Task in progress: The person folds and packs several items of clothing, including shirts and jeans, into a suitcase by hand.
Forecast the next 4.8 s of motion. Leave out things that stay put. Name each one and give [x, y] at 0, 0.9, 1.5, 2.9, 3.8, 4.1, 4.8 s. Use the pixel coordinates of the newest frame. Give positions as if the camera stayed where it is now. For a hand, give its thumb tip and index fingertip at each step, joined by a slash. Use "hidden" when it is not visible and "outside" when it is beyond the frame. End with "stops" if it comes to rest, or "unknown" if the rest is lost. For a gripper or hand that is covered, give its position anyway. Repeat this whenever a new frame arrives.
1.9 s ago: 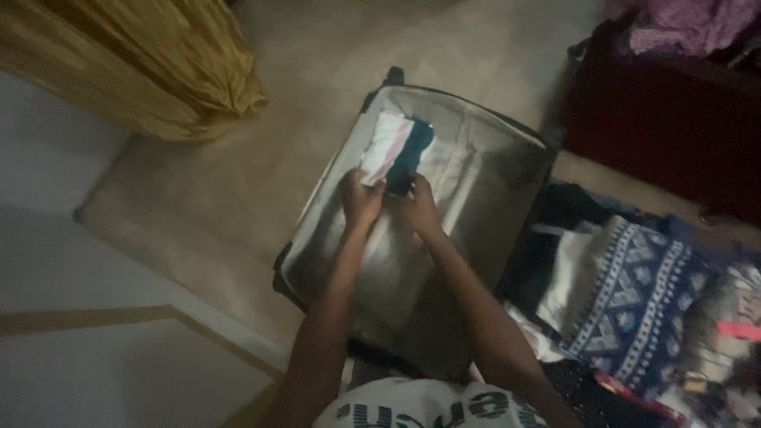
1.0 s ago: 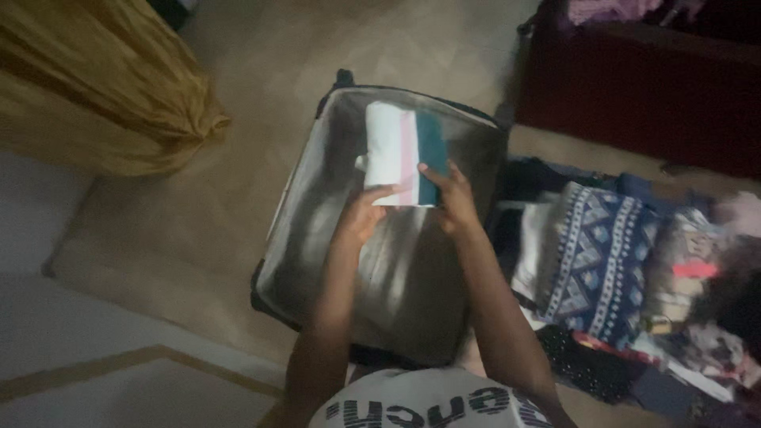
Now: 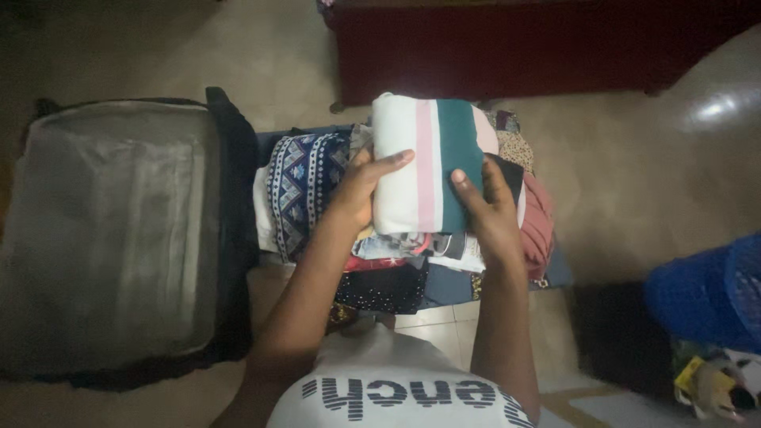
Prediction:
white, pink and teal striped garment: [426, 164] [263, 198] [150, 268] [285, 286] [261, 317] stops
folded beige garment: [271, 297] [271, 297] [271, 297] [350, 297] [284, 259] [238, 240] [289, 227]
left hand: [409, 156]/[405, 133] [236, 175]/[243, 170] [136, 289]/[154, 264] [298, 313]/[281, 257] [278, 257]/[281, 228] [247, 236]/[256, 230] [302, 223]/[295, 215]
right hand: [457, 176]/[462, 155] [306, 176]/[299, 170] [165, 248]/[179, 240] [372, 272]/[377, 268] [307, 240]/[303, 235] [269, 231]/[287, 211] [278, 248]/[287, 221]

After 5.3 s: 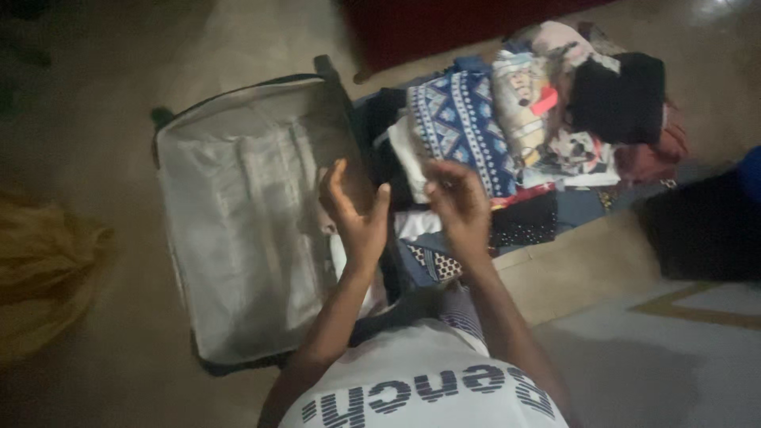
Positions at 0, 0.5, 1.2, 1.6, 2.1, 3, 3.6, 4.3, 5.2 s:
small folded black garment: [604, 101] [566, 123] [566, 115] [441, 147] [284, 189] [265, 182] stops
white spotted garment with pink bow: [561, 89] [561, 89] [561, 89] [561, 89] [561, 89] [561, 89] [500, 133] [479, 170] [253, 254]
left hand: [386, 188]/[342, 166] [547, 193]/[534, 158] [546, 197]/[520, 154] [458, 184]/[451, 153] [295, 195]/[300, 187] [307, 175]/[289, 163] [504, 156]/[471, 114] [477, 195]/[467, 165] [240, 243]/[238, 232]
right hand: [430, 188]/[437, 167] [550, 155]/[601, 103] [577, 149]/[597, 104] [456, 192]/[458, 151] [309, 229]/[287, 192] [338, 185]/[335, 143] [504, 170]/[516, 129] [504, 214]/[531, 159] [279, 281]/[290, 240]

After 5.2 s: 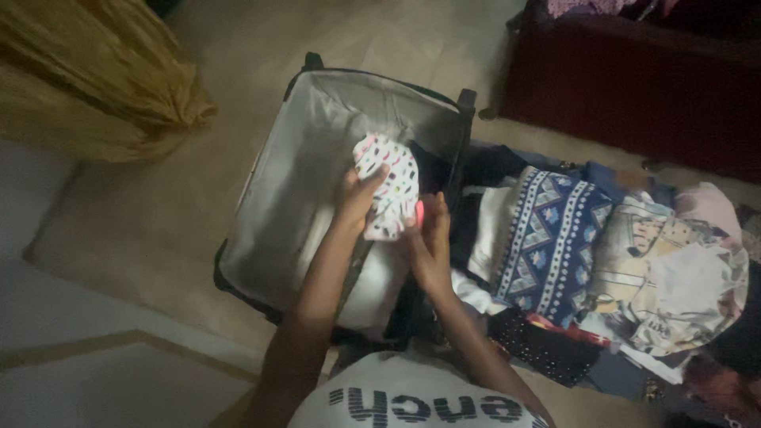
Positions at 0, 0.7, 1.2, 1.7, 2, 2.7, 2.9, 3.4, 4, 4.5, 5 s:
white spotted garment with pink bow: [388, 185] [426, 150] [349, 164] stops
pastel cartoon print garment: [666, 276] [666, 276] [666, 276] [610, 259] [603, 261] [566, 253] [568, 257] [534, 255] [520, 251] stops
left hand: [388, 169]/[387, 158] [428, 149]/[410, 129] [537, 179]/[528, 152] [598, 240]/[585, 210] [601, 235]/[598, 217] [548, 211]/[548, 201] [557, 214]/[545, 184] [510, 280]/[517, 256] [474, 264]/[478, 246] [484, 291]/[503, 279] [506, 273]/[510, 266]
right hand: [411, 221]/[438, 194] [409, 210]/[441, 178] [576, 227]/[624, 205] [609, 267]/[659, 244] [629, 278]/[676, 254] [659, 247]/[666, 246] [646, 260]/[661, 236] [622, 274]/[627, 263] [496, 244]/[502, 238] [604, 234]/[603, 227] [516, 302]/[528, 280]

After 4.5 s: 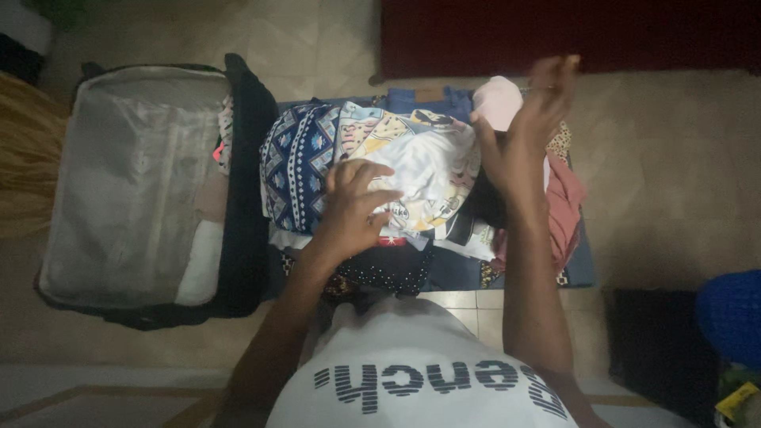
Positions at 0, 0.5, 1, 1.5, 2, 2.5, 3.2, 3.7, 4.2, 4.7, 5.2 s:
pastel cartoon print garment: [407, 169] [406, 164] [409, 168] [410, 186] [382, 177] [304, 204] [195, 267] [171, 266] [197, 305] [200, 323] [200, 323]
blue and white geometric patterned garment: [298, 164] [298, 164] [298, 164] [298, 164] [298, 164] [298, 164] [298, 164] [298, 164] [298, 164] [298, 164] [416, 201]
left hand: [388, 218]/[399, 199] [399, 192]/[401, 184] [403, 182]/[404, 177] [368, 177]/[349, 162] [341, 173]/[346, 162] [262, 229]/[273, 186] [133, 272]/[151, 253] [136, 277]/[139, 253] [195, 317]/[167, 282] [239, 274]/[217, 223] [406, 226]/[383, 183]
right hand: [474, 126]/[473, 121] [415, 215]/[419, 190] [449, 193]/[446, 184] [424, 205]/[431, 168] [410, 217]/[437, 159] [332, 206]/[345, 160] [191, 267]/[185, 265] [179, 269]/[195, 241] [173, 311]/[172, 276] [274, 254]/[281, 237] [430, 223]/[462, 205]

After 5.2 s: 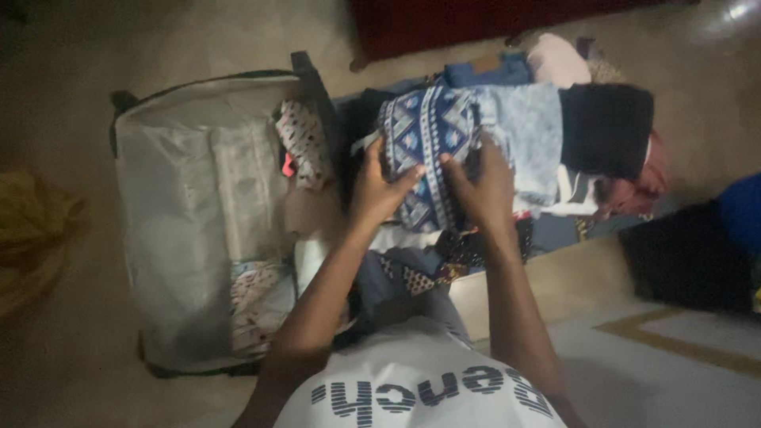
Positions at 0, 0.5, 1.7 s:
blue and white geometric patterned garment: [430, 155] [395, 191] [212, 253]
left hand: [422, 169]/[392, 133] [380, 203]/[367, 168] [221, 263]/[233, 244]
right hand: [445, 160]/[474, 138] [408, 199]/[415, 160] [216, 231]/[224, 190]

